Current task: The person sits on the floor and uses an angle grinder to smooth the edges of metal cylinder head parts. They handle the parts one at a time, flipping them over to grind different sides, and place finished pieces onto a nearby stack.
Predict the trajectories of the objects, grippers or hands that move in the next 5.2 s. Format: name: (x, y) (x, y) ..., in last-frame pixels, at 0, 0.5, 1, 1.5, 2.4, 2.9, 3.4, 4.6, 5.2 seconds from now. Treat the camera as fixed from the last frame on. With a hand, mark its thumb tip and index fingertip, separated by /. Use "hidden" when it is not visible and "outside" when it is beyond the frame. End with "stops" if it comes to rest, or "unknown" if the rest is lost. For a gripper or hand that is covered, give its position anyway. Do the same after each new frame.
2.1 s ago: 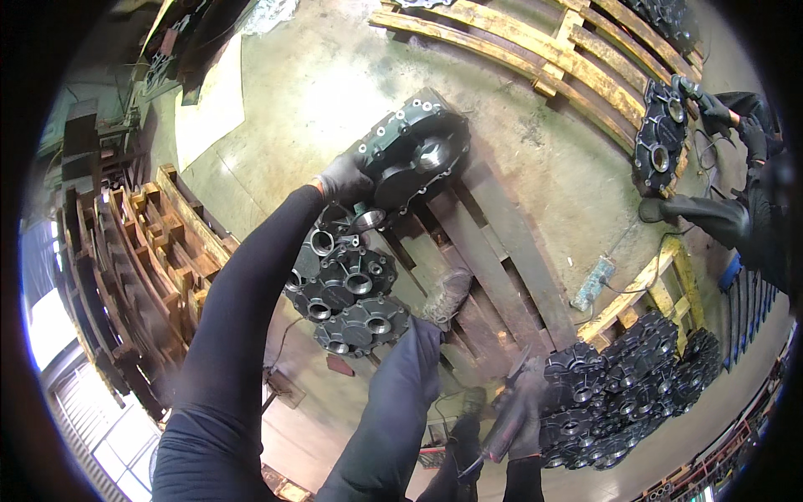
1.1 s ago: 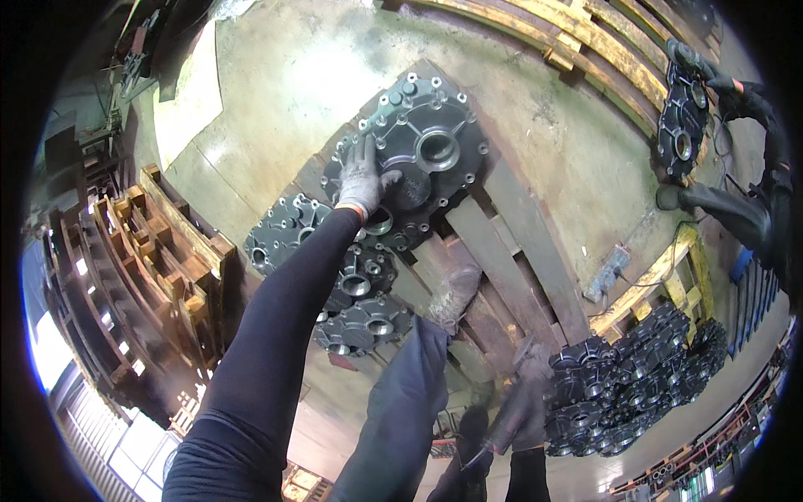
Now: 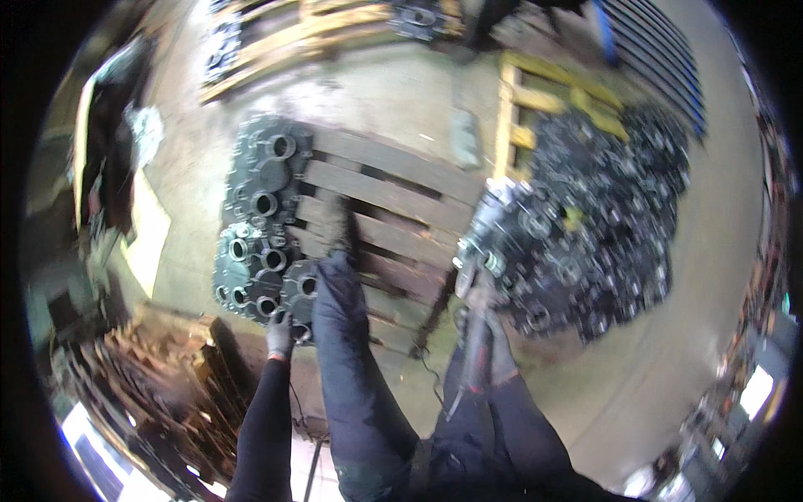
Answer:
gray-green cast metal cover with two bores: (502, 227) (502, 227) (508, 240) (502, 234) (528, 199) (428, 280) (401, 305) (374, 334) (375, 324)
corded angle grinder: (477, 326) (534, 380) (497, 368) (500, 364) (508, 363) (505, 361) (486, 377) (434, 389) (440, 387)
left hand: (290, 313)/(287, 309) (398, 297)/(398, 282) (488, 275)/(486, 265) (486, 265)/(482, 261) (556, 222)/(559, 215) (446, 280)/(445, 267) (400, 342)/(395, 334) (371, 372)/(367, 369) (459, 399)/(439, 387)
right hand: (488, 310)/(465, 314) (557, 367)/(532, 361) (519, 357)/(501, 350) (520, 359)/(504, 351) (525, 355)/(509, 346) (527, 349)/(501, 343) (503, 364)/(478, 362) (437, 400)/(430, 370) (438, 395)/(430, 378)

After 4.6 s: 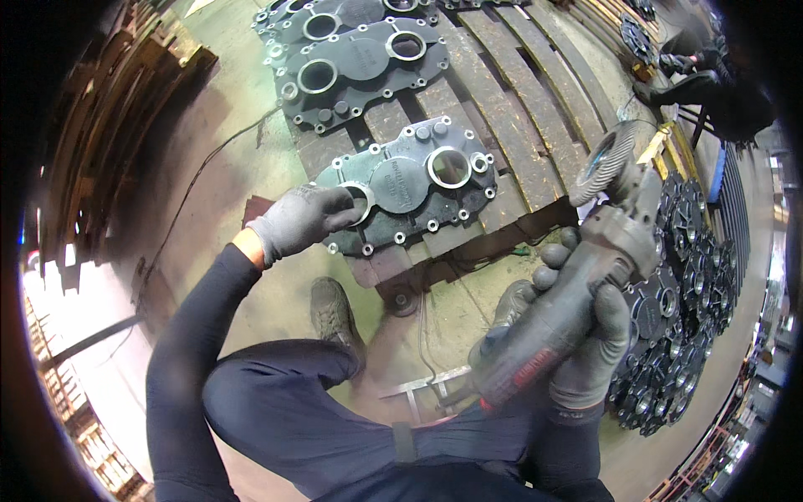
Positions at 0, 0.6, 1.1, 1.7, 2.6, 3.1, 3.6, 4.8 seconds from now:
corded angle grinder: (568, 282) (561, 298) (544, 279) (622, 149) (457, 106) (389, 149) (365, 183) (509, 175)
left hand: (354, 219)/(344, 213) (542, 376)/(501, 326) (546, 372)/(489, 311) (205, 404)/(178, 355) (294, 310)/(293, 315) (242, 327)/(246, 334) (242, 370)/(247, 376) (298, 440)/(306, 444)
right hand: (613, 285)/(569, 236) (573, 303)/(543, 267) (589, 247)/(532, 216) (625, 85)/(601, 67) (442, 71)/(477, 73) (349, 120)/(402, 106) (319, 148)/(342, 144) (508, 112)/(489, 108)

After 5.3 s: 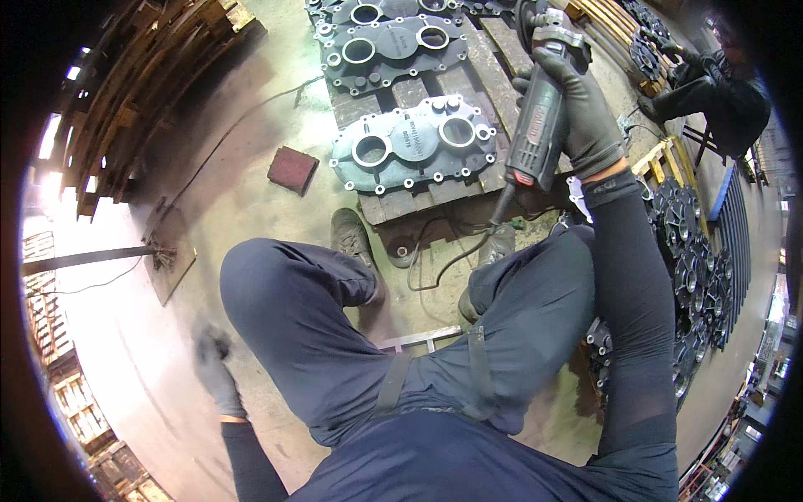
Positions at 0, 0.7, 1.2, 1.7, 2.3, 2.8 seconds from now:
corded angle grinder: (545, 94) (553, 152) (523, 129) (507, 158) (534, 144) (540, 160)
left hand: (205, 337)/(214, 330) (452, 199)/(436, 188) (449, 206)/(444, 185) (438, 207)/(445, 180) (436, 195)/(440, 170) (429, 201)/(427, 178)
right hand: (540, 58)/(530, 61) (565, 129)/(543, 132) (553, 120)/(501, 110) (522, 160)/(491, 163) (551, 163)/(510, 149) (553, 182)/(513, 172)

